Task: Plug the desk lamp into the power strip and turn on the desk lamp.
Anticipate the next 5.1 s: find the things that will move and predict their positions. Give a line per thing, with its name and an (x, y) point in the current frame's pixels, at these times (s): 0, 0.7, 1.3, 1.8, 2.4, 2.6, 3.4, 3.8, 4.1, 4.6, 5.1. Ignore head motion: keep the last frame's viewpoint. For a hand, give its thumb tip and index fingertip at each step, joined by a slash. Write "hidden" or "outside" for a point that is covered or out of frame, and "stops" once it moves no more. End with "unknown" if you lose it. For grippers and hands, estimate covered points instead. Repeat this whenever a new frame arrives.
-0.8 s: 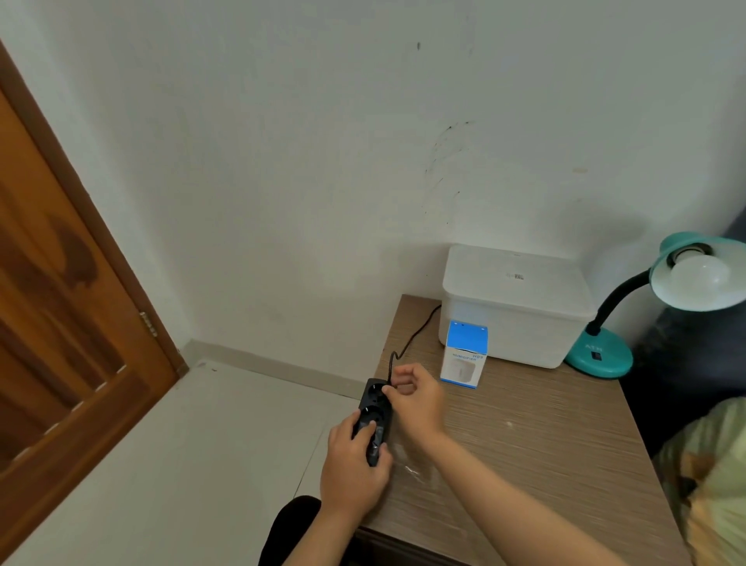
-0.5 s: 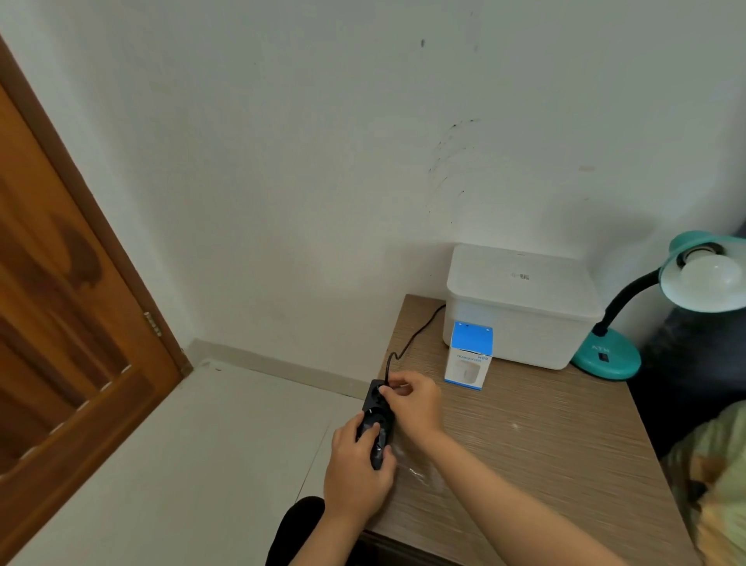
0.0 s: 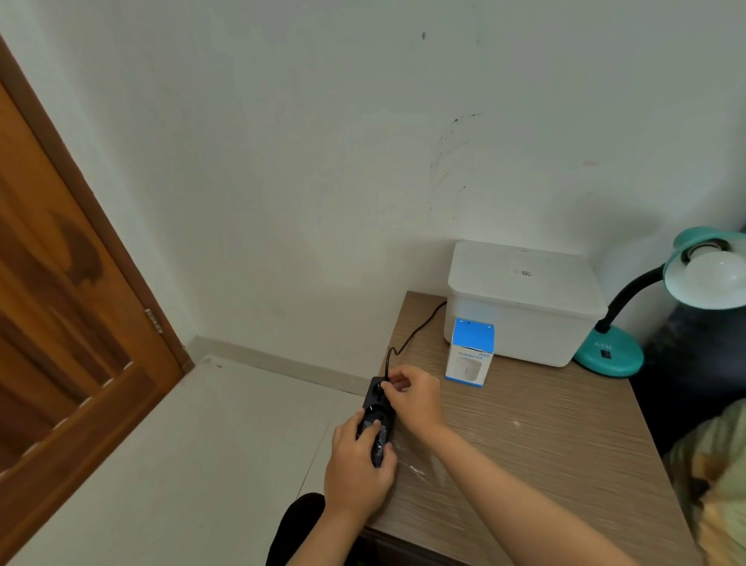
left hand: (390, 447)/(383, 421) (389, 448)/(382, 423) (389, 448)/(381, 422) (392, 450)/(384, 427) (578, 433)/(560, 394) (581, 433)/(567, 392) stops
right hand: (385, 384)/(384, 378) (387, 379)/(389, 376) (381, 389)/(385, 382) (443, 421)/(443, 411) (618, 397)/(627, 384) (613, 377)/(627, 359) (601, 365)/(611, 352) stops

